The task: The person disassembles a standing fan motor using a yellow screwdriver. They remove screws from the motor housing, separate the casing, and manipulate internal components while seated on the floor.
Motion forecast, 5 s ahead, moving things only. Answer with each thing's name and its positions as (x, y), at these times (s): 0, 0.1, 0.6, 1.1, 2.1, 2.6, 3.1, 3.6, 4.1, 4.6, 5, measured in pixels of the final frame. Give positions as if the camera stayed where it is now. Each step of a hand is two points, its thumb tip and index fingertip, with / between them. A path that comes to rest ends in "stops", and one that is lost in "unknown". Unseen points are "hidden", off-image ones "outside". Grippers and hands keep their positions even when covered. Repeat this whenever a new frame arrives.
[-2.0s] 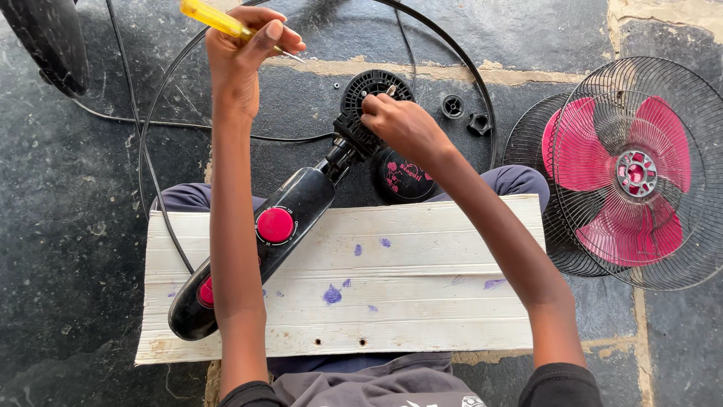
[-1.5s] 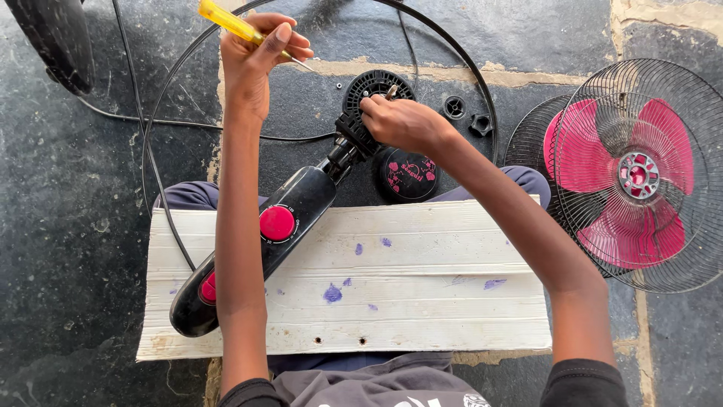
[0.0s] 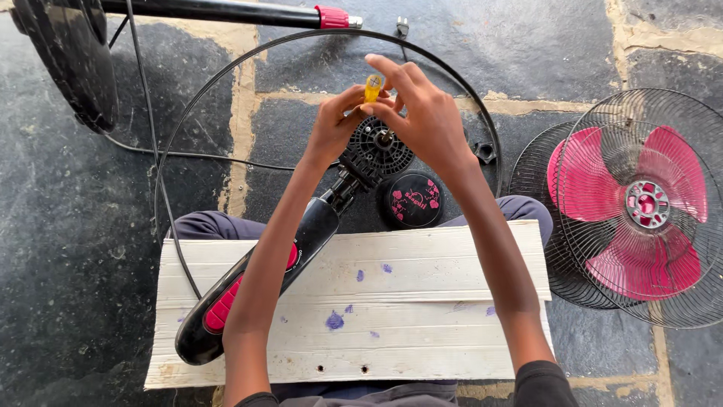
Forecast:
yellow screwdriver: (372, 93) (369, 93) (376, 95) (376, 95) (374, 105) (380, 103) (378, 102) (375, 107) (372, 96) stops
left hand: (372, 108)/(379, 90) (373, 111)/(381, 94) (376, 118)/(380, 102) (373, 117)/(379, 103) (374, 115)/(361, 110) (386, 122)/(388, 106) (391, 122)/(376, 106) (387, 124)/(368, 99) (379, 112)/(365, 94) (378, 108)/(370, 88) (379, 117)/(377, 91)
right hand: (362, 109)/(373, 59) (360, 105)/(366, 67) (368, 99)/(378, 77) (363, 97)/(379, 81) (362, 114)/(363, 75) (372, 100)/(390, 44) (366, 100)/(377, 75) (365, 101)/(371, 79) (359, 104)/(370, 77) (363, 105)/(368, 79) (376, 98)/(374, 65)

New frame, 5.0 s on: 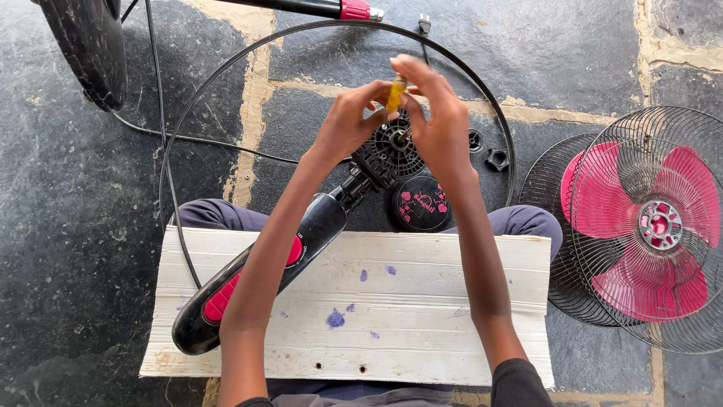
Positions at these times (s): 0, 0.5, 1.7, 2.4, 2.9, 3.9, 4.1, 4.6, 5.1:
yellow screwdriver: (394, 98) (395, 111) (571, 75) (593, 78) (501, 92) (438, 103) (437, 104) (435, 105) (429, 109)
left hand: (398, 115)/(398, 89) (403, 124)/(401, 101) (439, 141)/(429, 133) (463, 164)/(470, 161) (466, 146)/(470, 126) (438, 122)/(431, 107) (437, 123)/(431, 109) (435, 124)/(429, 109) (430, 126)/(432, 104)
right hand: (400, 96)/(402, 62) (389, 101)/(401, 96) (615, 60)/(640, 64) (631, 62)/(653, 60) (516, 72)/(532, 63) (438, 89)/(448, 79) (437, 88)/(447, 78) (434, 91)/(445, 82) (434, 102)/(430, 85)

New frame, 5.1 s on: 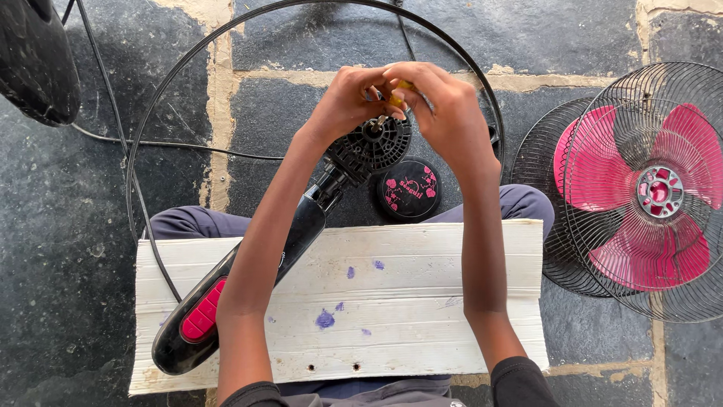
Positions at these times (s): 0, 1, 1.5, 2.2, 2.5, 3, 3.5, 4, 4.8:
left hand: (404, 112)/(403, 87) (412, 123)/(399, 89) (407, 116)/(403, 97) (402, 119)/(403, 102) (394, 117)/(400, 103) (394, 123)/(400, 106) (393, 122)/(397, 107) (391, 120)/(395, 106) (394, 126)/(393, 109)
right hand: (399, 91)/(392, 71) (399, 91)/(403, 56) (401, 82)/(409, 60) (407, 82)/(406, 62) (406, 89)/(407, 48) (406, 90)/(405, 63) (407, 83)/(420, 58) (407, 90)/(421, 47) (402, 97)/(431, 38)

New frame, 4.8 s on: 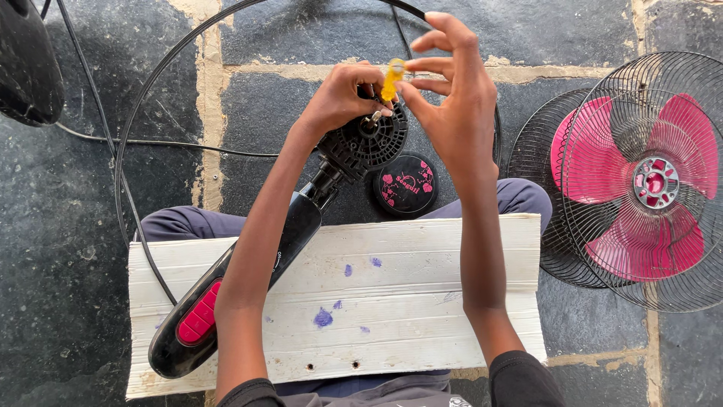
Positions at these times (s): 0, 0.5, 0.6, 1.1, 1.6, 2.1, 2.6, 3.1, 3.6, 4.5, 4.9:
yellow screwdriver: (391, 85) (375, 67) (364, 58) (337, 46) (336, 48) (339, 49) (334, 53) (324, 56) (330, 62) (325, 46) (318, 53)
left hand: (391, 114)/(390, 97) (394, 109)/(388, 96) (392, 104)/(385, 92) (379, 84)/(367, 72) (378, 82)/(366, 73) (381, 84)/(367, 74) (378, 83)/(369, 73) (363, 76)/(363, 87) (359, 75)/(362, 92) (356, 70)/(356, 88) (348, 70)/(350, 85)
right hand: (398, 84)/(429, 21) (375, 84)/(402, 38) (389, 70)/(407, 39) (382, 117)/(384, 112) (380, 113)/(385, 105) (464, 92)/(464, 86) (429, 128)/(436, 123) (396, 125)/(389, 101) (384, 157)/(375, 92) (425, 105)/(378, 80) (416, 94)/(373, 83)

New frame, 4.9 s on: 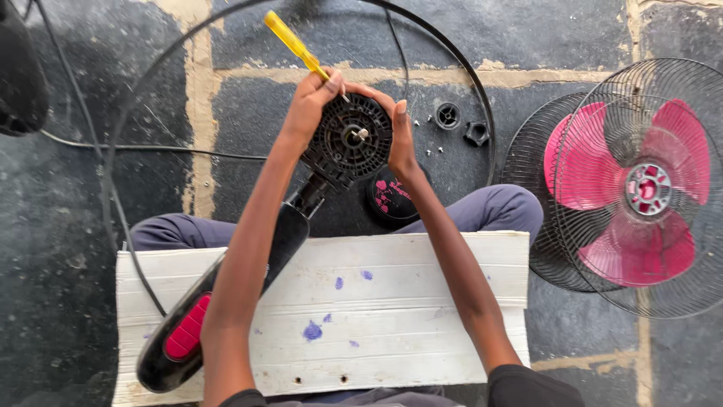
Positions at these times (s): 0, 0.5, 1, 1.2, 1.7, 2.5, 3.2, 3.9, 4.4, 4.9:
yellow screwdriver: (306, 57) (313, 55) (303, 53) (302, 48) (336, 54) (264, 100) (236, 79) (184, 46) (357, 184) (406, 184)
black fan motor with pink-buttoned control column: (285, 235) (287, 236) (285, 234) (286, 233) (292, 246) (272, 259) (273, 251) (273, 251) (273, 251) (268, 236)
left hand: (339, 74)/(341, 89) (344, 75)/(346, 91) (331, 66)/(340, 81) (325, 62)/(332, 78) (353, 71)/(355, 85) (282, 104)/(292, 113) (251, 86)/(270, 99) (194, 57)/(224, 89) (325, 173)/(314, 213) (354, 179)/(307, 106)
right hand: (409, 100)/(365, 87) (388, 98)/(366, 95) (386, 102)/(373, 97) (390, 102)/(377, 94) (354, 155)/(365, 121) (356, 156)/(363, 132) (351, 203)/(365, 148) (406, 169)/(398, 153) (369, 183)/(373, 172) (414, 191)/(414, 181)

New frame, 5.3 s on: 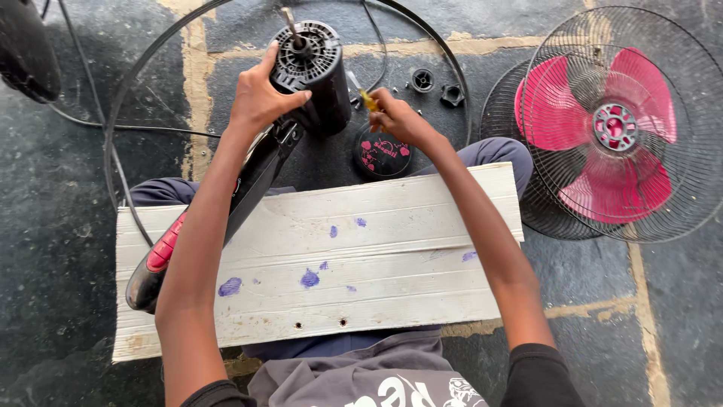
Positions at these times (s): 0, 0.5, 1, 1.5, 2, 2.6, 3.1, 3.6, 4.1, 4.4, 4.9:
yellow screwdriver: (368, 101) (355, 83) (344, 83) (346, 76) (388, 78) (359, 115) (363, 105) (359, 105) (355, 103) stops
black fan motor with pink-buttoned control column: (255, 170) (254, 173) (255, 180) (254, 181) (265, 185) (272, 176) (269, 178) (269, 182) stops
left hand: (305, 94)/(271, 41) (307, 102)/(244, 51) (303, 110)/(258, 68) (302, 112)/(251, 70) (317, 122)/(273, 72) (332, 121)/(300, 112) (319, 128)/(308, 113) (313, 125)/(295, 102) (312, 125)/(293, 105) (311, 124)/(288, 96) (310, 125)/(286, 105)
right hand: (372, 112)/(370, 101) (357, 93)/(352, 74) (349, 95)/(343, 83) (350, 87)/(348, 73) (388, 57)/(386, 60) (357, 109)/(371, 121) (366, 106)/(377, 122) (361, 108)/(370, 123) stops

